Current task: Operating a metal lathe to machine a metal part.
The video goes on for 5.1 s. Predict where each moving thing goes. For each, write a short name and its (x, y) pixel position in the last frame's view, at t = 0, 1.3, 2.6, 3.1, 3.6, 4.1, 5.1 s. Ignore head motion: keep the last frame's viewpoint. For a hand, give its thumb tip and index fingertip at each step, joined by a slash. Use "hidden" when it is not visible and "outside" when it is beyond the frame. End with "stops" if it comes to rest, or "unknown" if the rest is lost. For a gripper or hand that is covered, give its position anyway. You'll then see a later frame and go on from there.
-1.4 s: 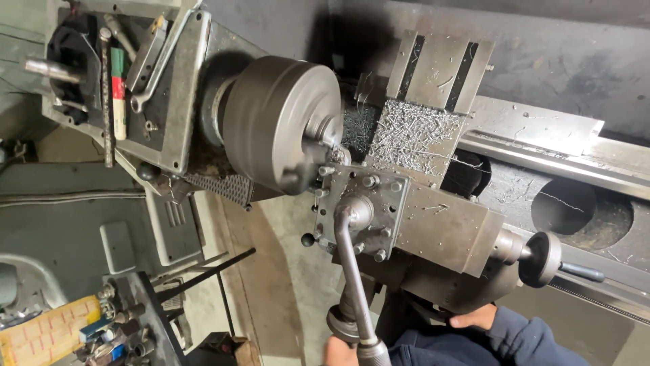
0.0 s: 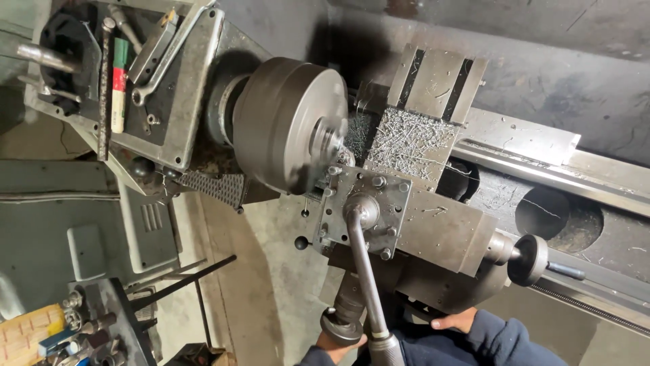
small steel cross-slide handwheel: (341, 326) (340, 322) (323, 324) (336, 331) (338, 325) (326, 315) (340, 319)
large dark carriage handwheel: (420, 312) (434, 340) stops
left hand: outside/(353, 354) (333, 322)/(353, 339) (329, 293)/(329, 307) (368, 341)/(317, 320) (352, 335)/(325, 314) (338, 315)/(338, 301) (359, 323)/(318, 306)
right hand: (434, 324)/(426, 303) (395, 354)/(384, 338) (357, 332)/(321, 309) (349, 336)/(340, 306) (319, 317)/(318, 302) (321, 330)/(306, 324) (326, 332)/(294, 306)

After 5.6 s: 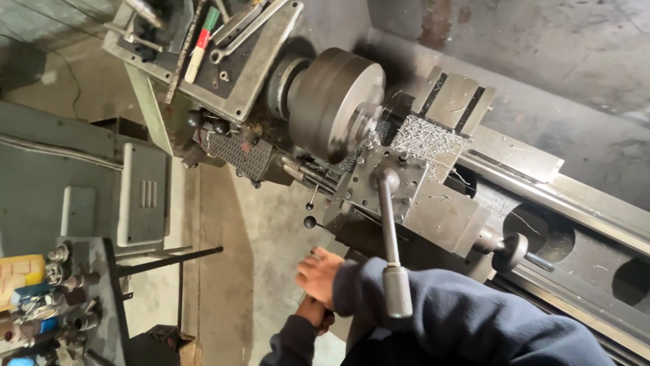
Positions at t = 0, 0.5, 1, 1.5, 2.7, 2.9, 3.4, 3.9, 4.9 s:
small steel cross-slide handwheel: (325, 313) (326, 302) (318, 301) (338, 304) (324, 317) (323, 296) (329, 293) (332, 291) hidden
left hand: (328, 292)/(331, 298) (324, 276)/(321, 298) (308, 293)/(311, 291) (355, 312)/(331, 305) (329, 302)/(315, 282) (307, 276)/(323, 288) (321, 275)/(317, 289) (340, 289)/(341, 296) (285, 196)/(290, 196)
right hand: (328, 297)/(311, 280) (335, 311)/(321, 300) (343, 317)/(321, 292) (326, 303)/(321, 298) (335, 325)/(321, 301) (346, 329)/(329, 302) (357, 328)/(342, 297) (338, 313)/(328, 283) (241, 293)/(239, 279)

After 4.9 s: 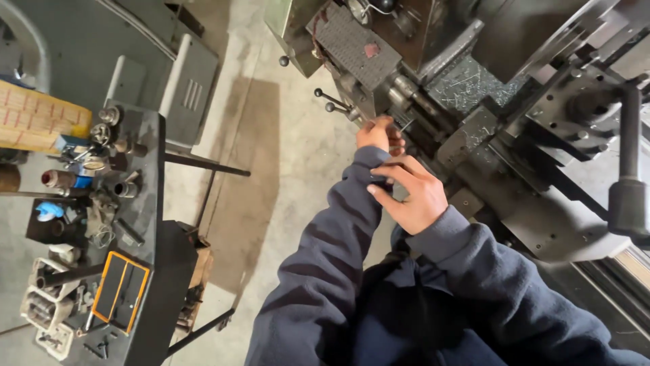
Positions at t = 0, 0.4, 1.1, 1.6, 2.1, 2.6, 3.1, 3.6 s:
small steel cross-slide handwheel: hidden hidden (423, 216) (423, 216) (423, 216) (423, 216) (423, 216) (433, 200)
large dark carriage handwheel: (495, 249) (495, 249) (495, 249) (495, 249) (495, 249) (495, 249) (495, 249) (479, 249)
left hand: (388, 117)/(390, 119) (382, 114)/(383, 117) (363, 95)/(369, 97) (306, 76)/(306, 81) (274, 107)/(274, 110) (300, 118)/(298, 118) (373, 195)/(374, 198) (411, 202)/(414, 207)
right hand: (373, 187)/(376, 171) (390, 183)/(391, 173) unknown

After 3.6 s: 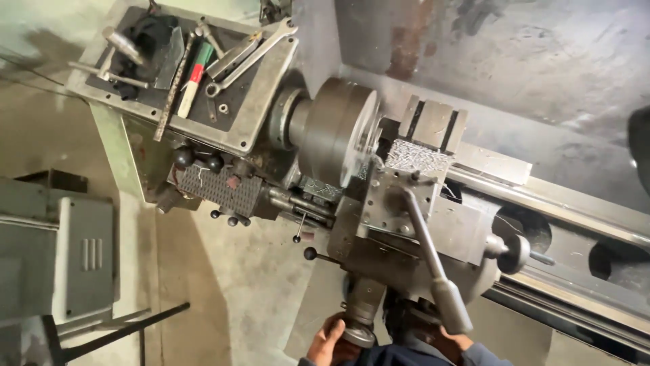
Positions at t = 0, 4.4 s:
large dark carriage handwheel: (422, 319) (417, 304)
left hand: (342, 319)/(349, 315) (354, 339)/(359, 318)
right hand: (438, 324)/(427, 307) (374, 339)/(361, 332)

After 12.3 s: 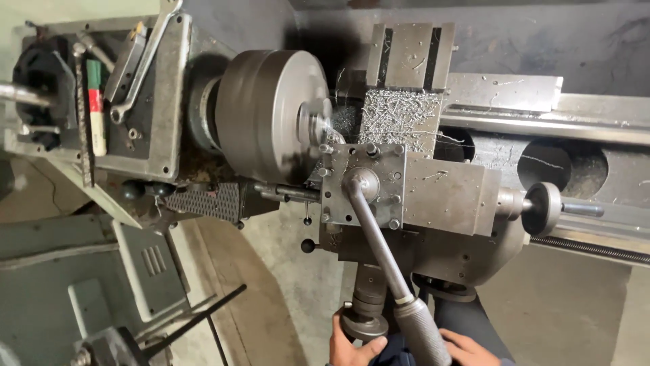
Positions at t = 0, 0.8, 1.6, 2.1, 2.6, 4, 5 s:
small steel cross-slide handwheel: (364, 325) (362, 333) (365, 341) (366, 341) (364, 341) (361, 309) (354, 329)
large dark carriage handwheel: (444, 289) (449, 306) (454, 310) (458, 308) (448, 307) (439, 272) hidden
left hand: (380, 338)/(352, 304) (352, 337)/(350, 321) (389, 351)/(344, 322) (364, 337)/(345, 315) (396, 343)/(353, 324) unknown
right hand: (445, 342)/(434, 336) (471, 311)/(458, 298) (472, 326)/(451, 290) (477, 323)/(454, 288) (469, 321)/(447, 284) (400, 347)/(373, 340) (379, 326)/(351, 307)

